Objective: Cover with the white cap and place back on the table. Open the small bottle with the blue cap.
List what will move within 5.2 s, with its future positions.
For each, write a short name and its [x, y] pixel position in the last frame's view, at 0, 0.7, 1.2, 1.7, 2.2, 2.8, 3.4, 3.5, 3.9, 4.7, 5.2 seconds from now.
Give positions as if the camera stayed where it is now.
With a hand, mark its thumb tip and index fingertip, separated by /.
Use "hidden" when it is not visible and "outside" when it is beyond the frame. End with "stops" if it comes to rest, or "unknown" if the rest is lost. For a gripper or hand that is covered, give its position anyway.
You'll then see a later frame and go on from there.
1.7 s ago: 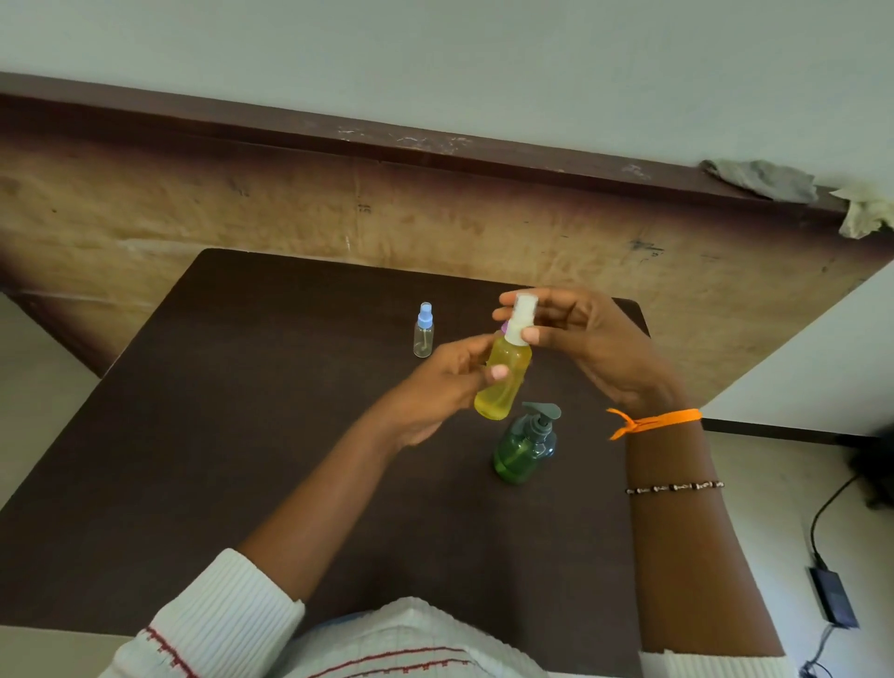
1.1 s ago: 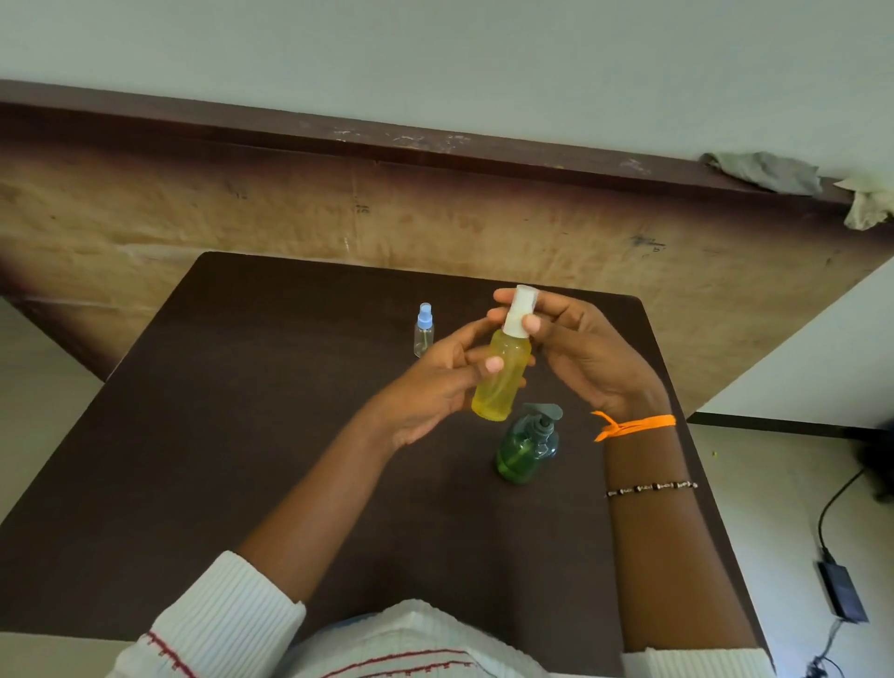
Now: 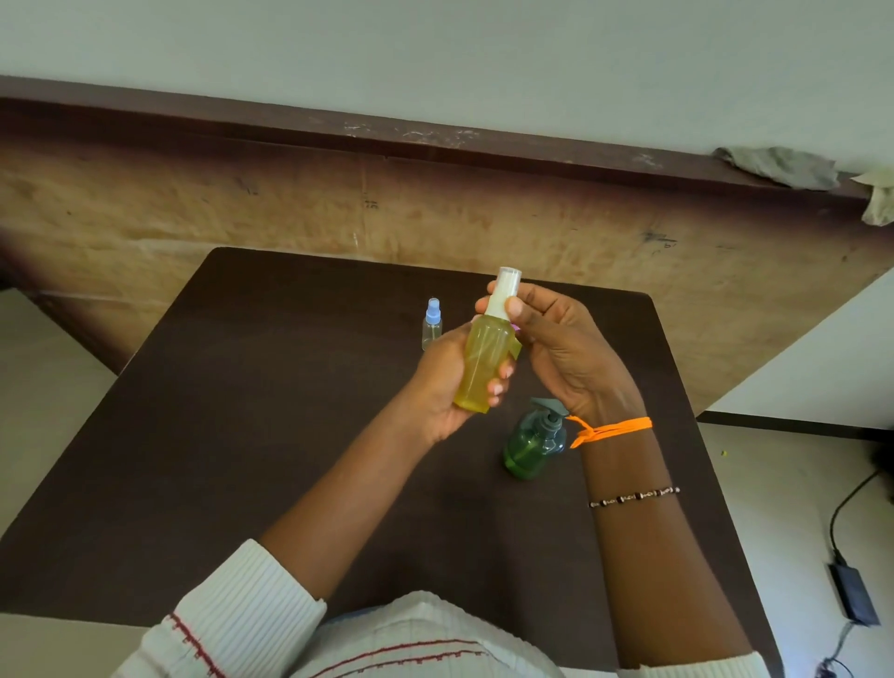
yellow spray bottle with white cap: [487, 347] [481, 348] [479, 311] [476, 321] [481, 329] stops
small clear bottle: [432, 331] [432, 331] [432, 331] [432, 331] [432, 331] [430, 328] [470, 329] [478, 338] [486, 345] stops
blue spray cap with tube: [433, 310] [433, 310] [433, 310] [433, 310] [433, 310] [442, 303] [494, 279] [501, 280] [515, 276] stops
left hand: [488, 326]/[512, 343] [451, 321]/[454, 295] [443, 362]/[460, 350] [441, 357]/[454, 344] [432, 357]/[444, 343] [418, 345]/[412, 321] [491, 334]/[482, 310] [496, 336]/[497, 319] [493, 324]/[523, 336] [502, 332]/[499, 310] [504, 331]/[503, 313]
right hand: [513, 304]/[489, 288] [481, 319]/[490, 306] [491, 309]/[496, 292] [490, 321]/[478, 316] [469, 310]/[463, 284] [446, 304]/[433, 303] [460, 283]/[489, 303] [467, 286]/[494, 304] [489, 296]/[493, 298] [498, 299]/[503, 252] [490, 294]/[505, 257]

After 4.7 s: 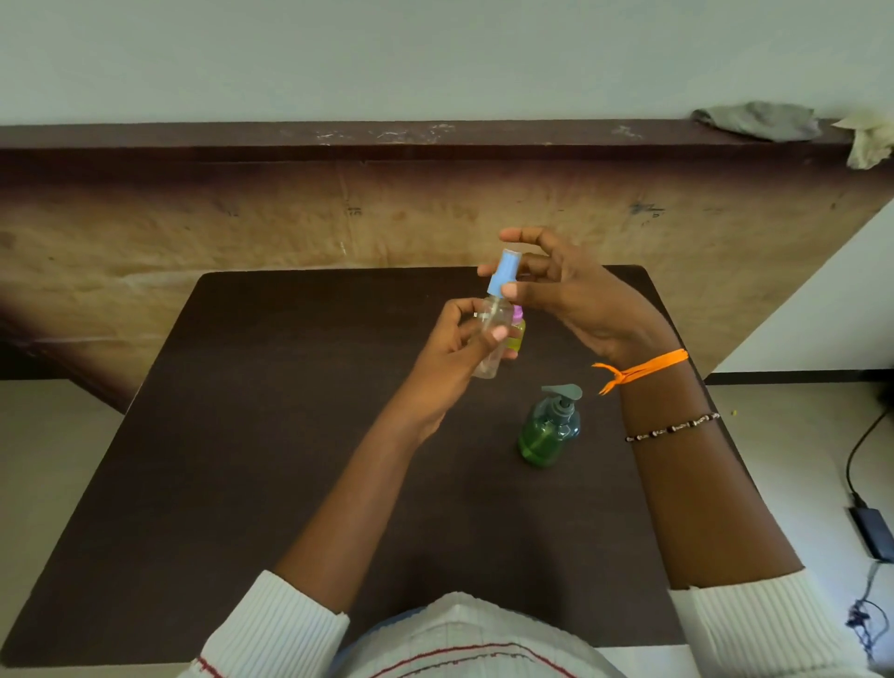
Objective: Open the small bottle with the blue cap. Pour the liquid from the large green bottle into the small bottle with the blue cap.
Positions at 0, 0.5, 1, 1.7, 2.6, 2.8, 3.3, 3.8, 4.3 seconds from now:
small clear bottle: [492, 337] [496, 336] [497, 348] [497, 395] [506, 400] [507, 402] [510, 402] [509, 396] [520, 394]
blue spray cap with tube: [504, 273] [509, 268] [602, 196] [576, 444] [597, 436] [591, 439] [573, 445] stops
left hand: [505, 325]/[499, 304] [506, 324]/[503, 306] [507, 341]/[506, 323] [501, 391]/[495, 376] [516, 415]/[507, 390] [518, 417]/[509, 392] [518, 416]/[511, 393] [517, 414]/[512, 387] [530, 412]/[531, 380]
right hand: [497, 293]/[496, 245] [488, 289]/[497, 249] [591, 209]/[611, 164] [567, 441]/[571, 436] [592, 371]/[580, 381] [585, 432]/[588, 447] [582, 439]/[575, 444] [583, 353]/[564, 371] [561, 327]/[540, 368]

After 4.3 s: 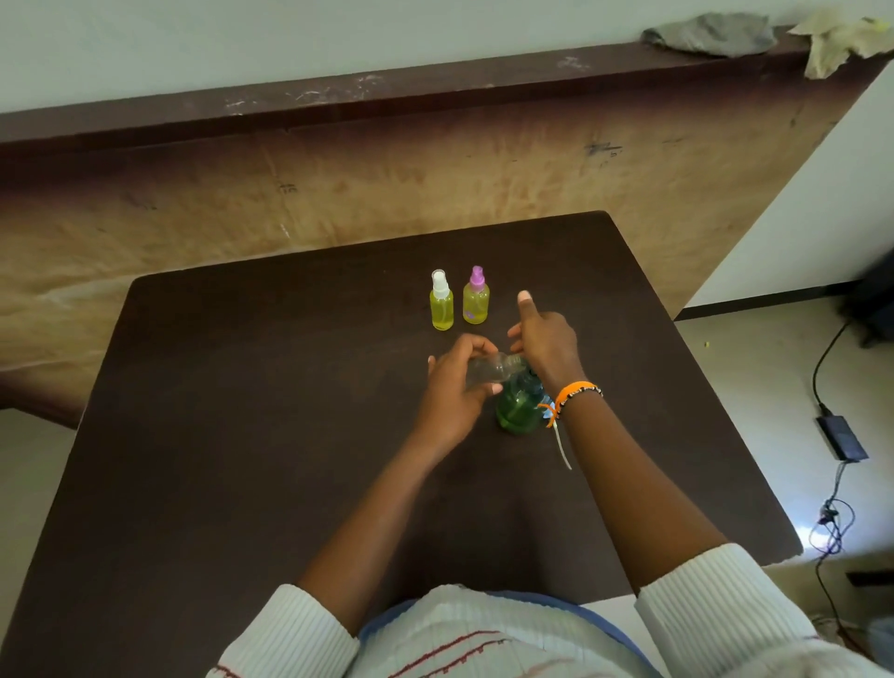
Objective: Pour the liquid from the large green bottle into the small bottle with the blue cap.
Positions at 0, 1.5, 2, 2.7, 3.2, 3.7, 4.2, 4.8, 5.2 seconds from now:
right hand: [525, 290]/[508, 335] [520, 299]/[500, 346] [518, 307]/[501, 346] [512, 321]/[507, 339] [514, 318]/[505, 339] [502, 318]/[494, 342] [503, 315]/[497, 340] [505, 319]/[497, 340] [510, 325]/[504, 339]

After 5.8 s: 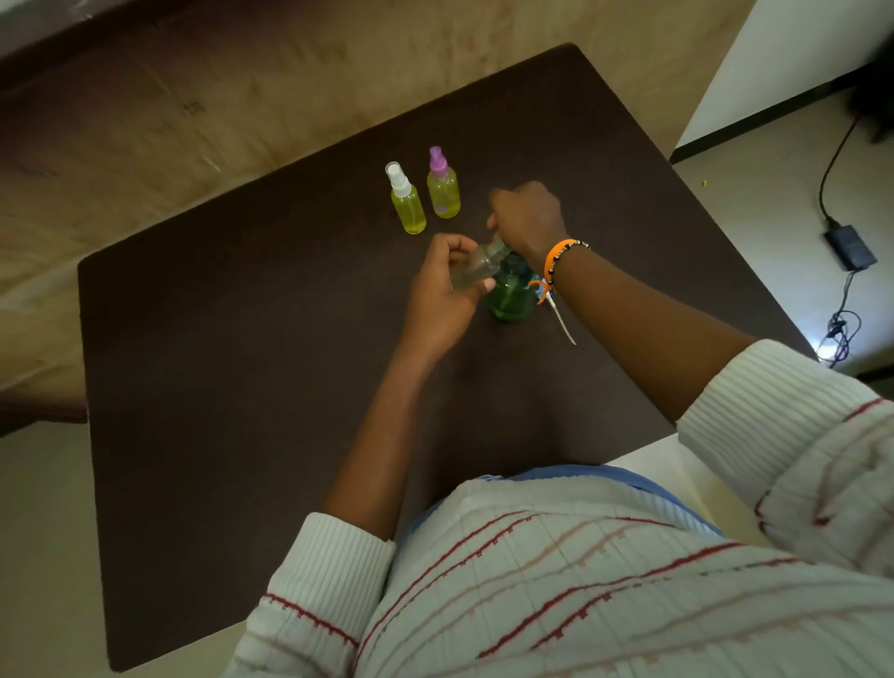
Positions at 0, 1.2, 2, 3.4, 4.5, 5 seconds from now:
right hand: [488, 198]/[482, 221] [488, 196]/[483, 215] [489, 199]/[479, 224] [494, 194]/[492, 213] [496, 190]/[504, 211] [500, 189]/[525, 187]

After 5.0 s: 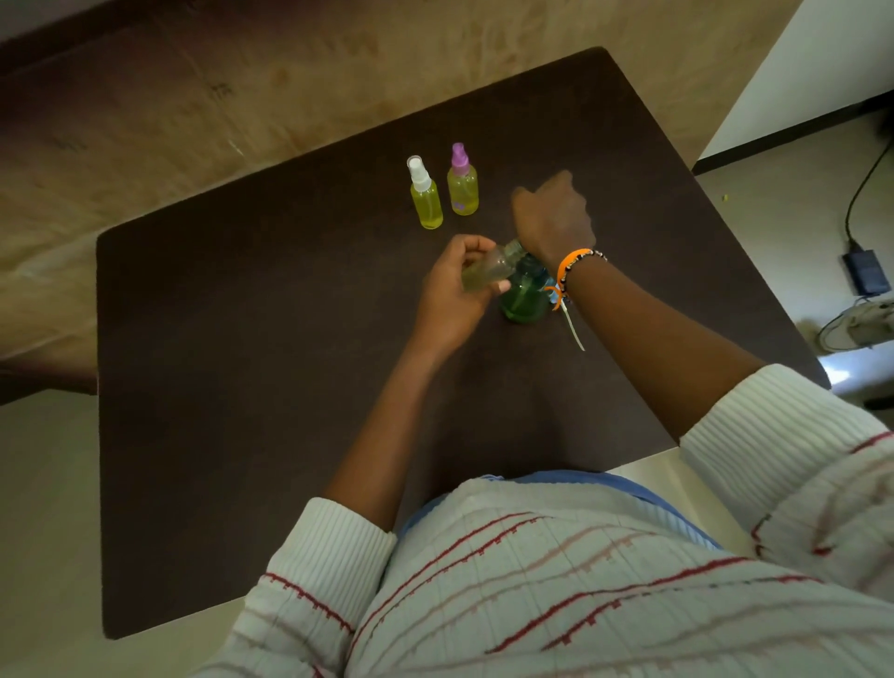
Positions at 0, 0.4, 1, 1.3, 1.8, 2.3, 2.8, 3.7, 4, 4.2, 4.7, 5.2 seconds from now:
right hand: [522, 190]/[547, 191] [505, 200]/[510, 212] [499, 201]/[499, 224] [515, 193]/[518, 213] [514, 197]/[508, 217] [511, 203]/[498, 226] [508, 205]/[497, 226] [505, 200]/[500, 222] [509, 198]/[505, 220] stops

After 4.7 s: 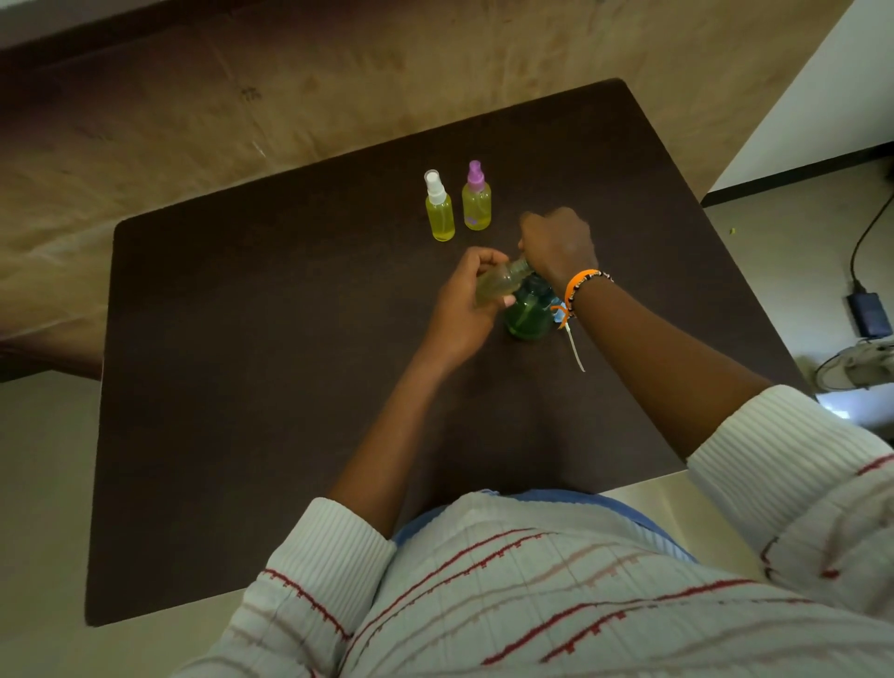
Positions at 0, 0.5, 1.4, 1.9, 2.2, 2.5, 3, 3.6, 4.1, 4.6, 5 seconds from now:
right hand: [520, 220]/[518, 237] [520, 223]/[518, 237] [504, 221]/[501, 246] [513, 222]/[507, 248] [524, 218]/[520, 240] [513, 224]/[507, 250] [519, 217]/[513, 244] [520, 214]/[516, 236] [506, 155]/[502, 237] [515, 165]/[523, 221] [513, 165]/[519, 225]

